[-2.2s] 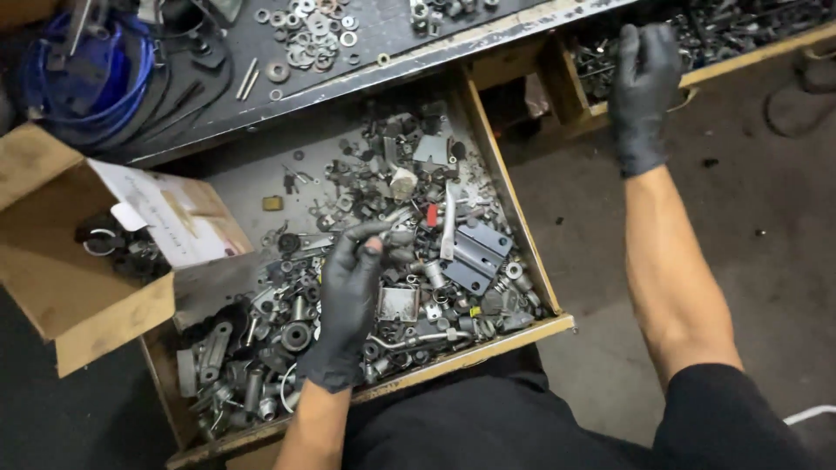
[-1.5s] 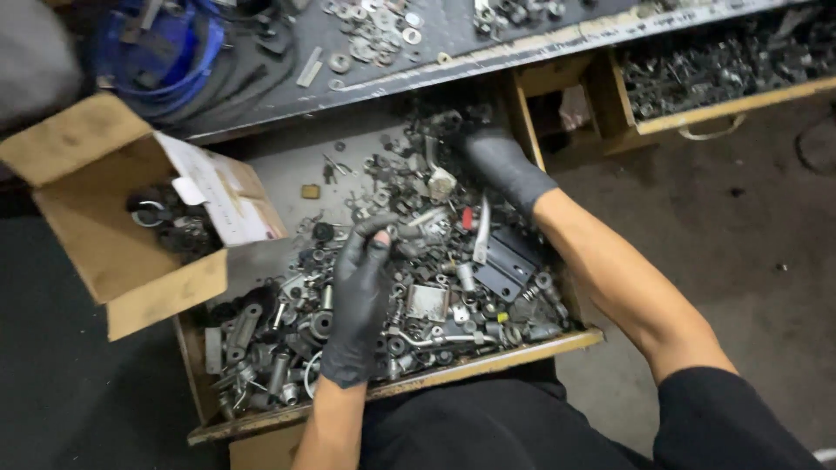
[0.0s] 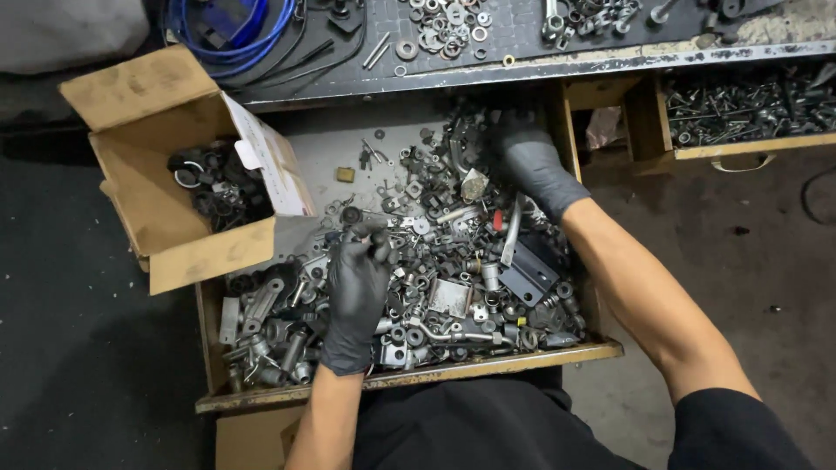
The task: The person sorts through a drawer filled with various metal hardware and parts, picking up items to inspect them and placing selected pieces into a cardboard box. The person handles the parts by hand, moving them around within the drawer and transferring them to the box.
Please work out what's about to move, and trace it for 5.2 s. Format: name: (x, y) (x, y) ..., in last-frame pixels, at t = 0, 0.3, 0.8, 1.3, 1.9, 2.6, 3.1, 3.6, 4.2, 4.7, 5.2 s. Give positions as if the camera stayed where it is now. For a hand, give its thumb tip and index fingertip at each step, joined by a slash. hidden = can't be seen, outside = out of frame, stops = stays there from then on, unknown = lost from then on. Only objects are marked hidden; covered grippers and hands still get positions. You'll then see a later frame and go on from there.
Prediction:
small steel nut: (364, 239) (375, 237) (365, 272) (260, 354) (397, 290) (425, 294) (444, 295) (462, 296) hidden hidden hidden
short steel bolt: (623, 23) (623, 23) (623, 23) hidden hidden (437, 286) (457, 295) (468, 292) (485, 282) (497, 241) (630, 84)
left hand: (368, 244)/(378, 224) (367, 241)/(383, 212) (351, 271)/(370, 248) (247, 364)/(274, 340) (392, 297)/(396, 276) (431, 296)/(420, 276) (452, 325)/(452, 313) (461, 301)/(458, 286) (493, 240)/(511, 229) (475, 225)/(487, 240) (512, 218)/(511, 197)
right hand: (491, 156)/(488, 135) (494, 142)/(498, 144) (415, 165)/(419, 151) (237, 179)/(193, 140) (631, 24)/(649, 7) (440, 306)/(442, 292) (462, 313)/(469, 292) (473, 309)/(480, 291) (485, 300)/(498, 292) (499, 248)/(503, 229) (636, 78)/(641, 80)

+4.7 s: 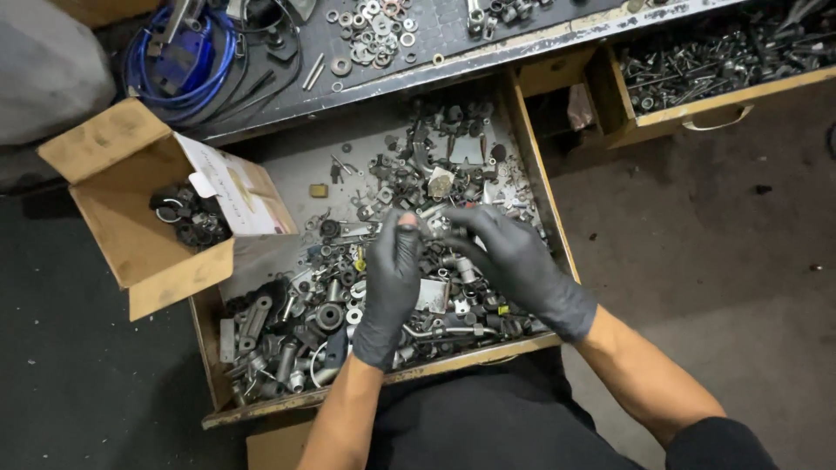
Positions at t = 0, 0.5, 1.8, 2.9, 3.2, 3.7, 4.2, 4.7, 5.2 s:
small steel nut: hidden hidden (571, 138) (548, 136) (592, 117) hidden hidden hidden hidden
short steel bolt: (441, 232) (548, 61) outside stops
left hand: (413, 220)/(435, 233) (444, 208)/(444, 188) (468, 99)/(447, 44) (459, 119)/(416, 61) (517, 247)/(525, 216) (480, 242)/(485, 215) (466, 245)/(464, 200) (453, 273)/(450, 238) (438, 239)/(440, 204)
right hand: (444, 239)/(441, 220) (549, 54)/(555, 55) (565, 145)/(563, 116) (549, 144)/(548, 115) (587, 125)/(603, 102) outside outside (622, 133)/(622, 107) (529, 152)/(518, 129)

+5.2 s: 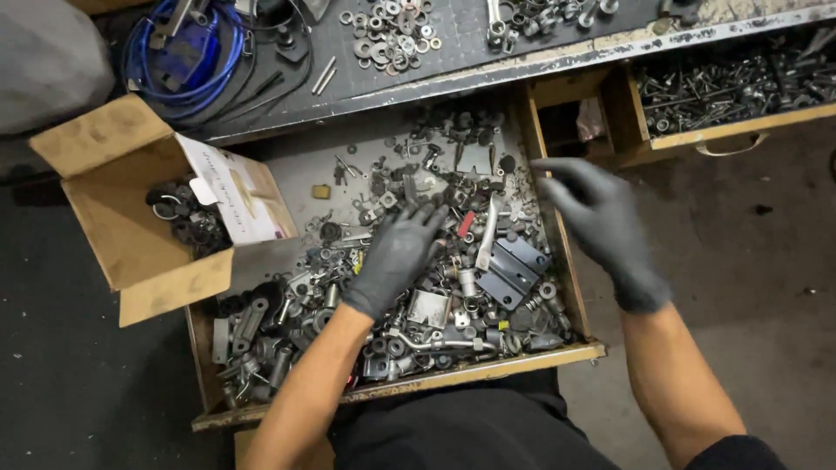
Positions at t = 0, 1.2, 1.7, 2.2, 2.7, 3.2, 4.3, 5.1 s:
left hand: (442, 252)/(446, 215) (380, 176)/(377, 160) (392, 177)/(408, 168) (342, 239)/(339, 233) (345, 258)/(343, 246) (291, 303)/(287, 291) (368, 258)/(362, 223) (362, 257)/(355, 216)
right hand: (543, 176)/(533, 151) (544, 198)/(547, 186) (692, 92)/(703, 58) (445, 191)/(449, 182) (461, 221)/(465, 212) (188, 232)/(141, 216) (399, 233)/(390, 213) (366, 248)/(359, 231)

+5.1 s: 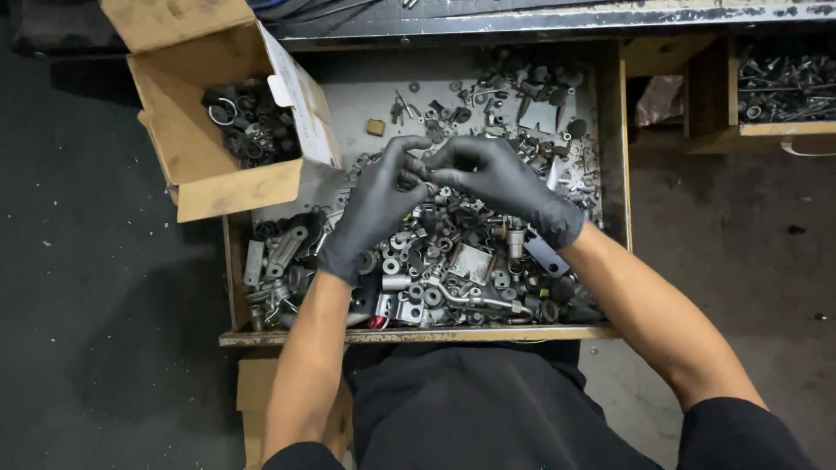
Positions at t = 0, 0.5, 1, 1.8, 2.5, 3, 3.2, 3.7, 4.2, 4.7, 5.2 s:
square metal clip: hidden (465, 213) (456, 222) (254, 97) hidden hidden hidden hidden hidden hidden hidden
spring hose clamp: hidden hidden hidden hidden hidden hidden hidden (622, 112) (671, 136) (646, 147) (628, 134)
left hand: (430, 194)/(431, 149) (458, 229)/(451, 205) (403, 244)/(407, 238) (240, 182)/(226, 144) (389, 232)/(372, 197) (425, 165)/(427, 170) (441, 172)/(439, 166) (467, 154)/(480, 134) (442, 145)/(469, 134) (444, 178)/(456, 173) (260, 125)/(259, 75)
right hand: (437, 184)/(433, 165) (472, 190)/(466, 182) (473, 217)/(472, 204) (259, 97)/(249, 62) (446, 217)/(436, 195) (473, 218)/(480, 206) (473, 184)/(474, 161) (602, 129)/(620, 101) (666, 143)/(678, 126) (640, 152)/(649, 136) (627, 146)/(634, 120)

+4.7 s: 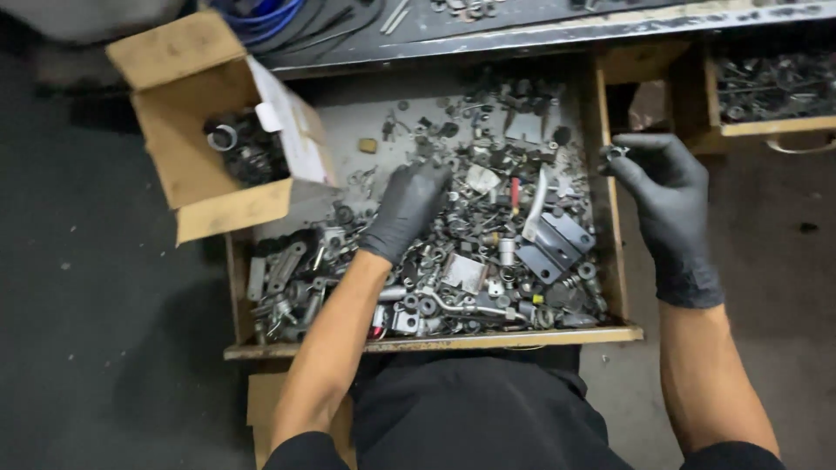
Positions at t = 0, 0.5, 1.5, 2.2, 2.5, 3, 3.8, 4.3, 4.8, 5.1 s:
spring hose clamp: (614, 154) (590, 143) (738, 85) (762, 51) hidden hidden hidden hidden hidden hidden
large silver hex nut: hidden hidden hidden hidden hidden hidden hidden hidden (497, 189) (513, 199)
left hand: (430, 192)/(441, 187) (244, 150)/(241, 106) (483, 219)/(498, 187) (471, 231)/(486, 190) (481, 229)/(489, 190) (454, 153)/(451, 129) (376, 219)/(377, 206) (395, 196)/(385, 184) (490, 195)/(485, 160) (513, 216)/(507, 184)
right hand: (609, 159)/(616, 144) (591, 155)/(595, 130) (729, 84)/(744, 72) (761, 58)/(780, 28) (674, 12)/outside (588, 65)/(588, 47) (504, 157)/(494, 133) (435, 149)/(438, 133) (499, 184)/(496, 141) (512, 207)/(513, 166)

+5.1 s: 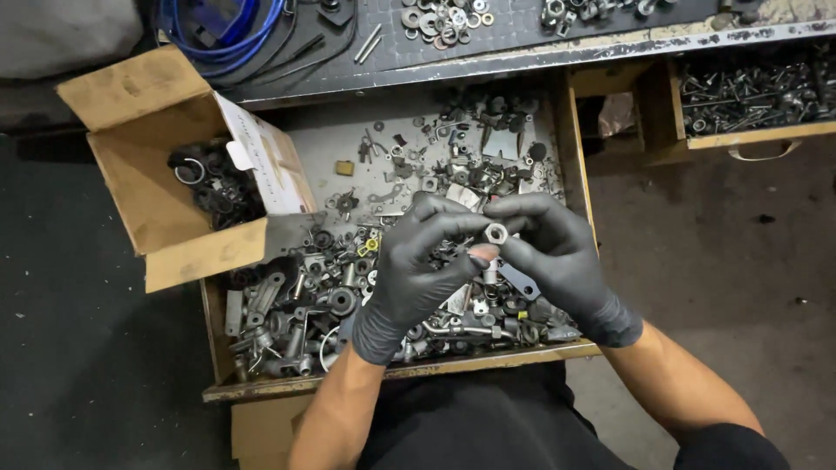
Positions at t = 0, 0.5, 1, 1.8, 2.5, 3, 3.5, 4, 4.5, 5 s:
long steel bolt: outside outside (608, 87) (481, 265) (488, 271) (487, 265) (482, 283) (491, 262) (505, 217) (688, 24)
large silver hex nut: (496, 234) (497, 235) (491, 216) (466, 293) (482, 294) (474, 301) (467, 307) (487, 259) (506, 212) (524, 169)
left hand: (498, 254)/(490, 221) (503, 248)/(496, 227) (494, 238)/(480, 212) (473, 310)/(469, 266) (496, 307)/(490, 282) (476, 297)/(479, 276) (474, 319)/(482, 287) (485, 284)/(482, 269) (510, 202)/(489, 260) (521, 183)/(533, 164)
right hand: (496, 238)/(493, 197) (663, 72)/(678, 50) outside/(718, 8) (524, 301)/(509, 294) (523, 305)/(513, 289) (508, 291)/(500, 281) (511, 303)/(495, 308) (510, 282)/(503, 271) (552, 222)/(542, 219) (717, 8)/(745, 2)

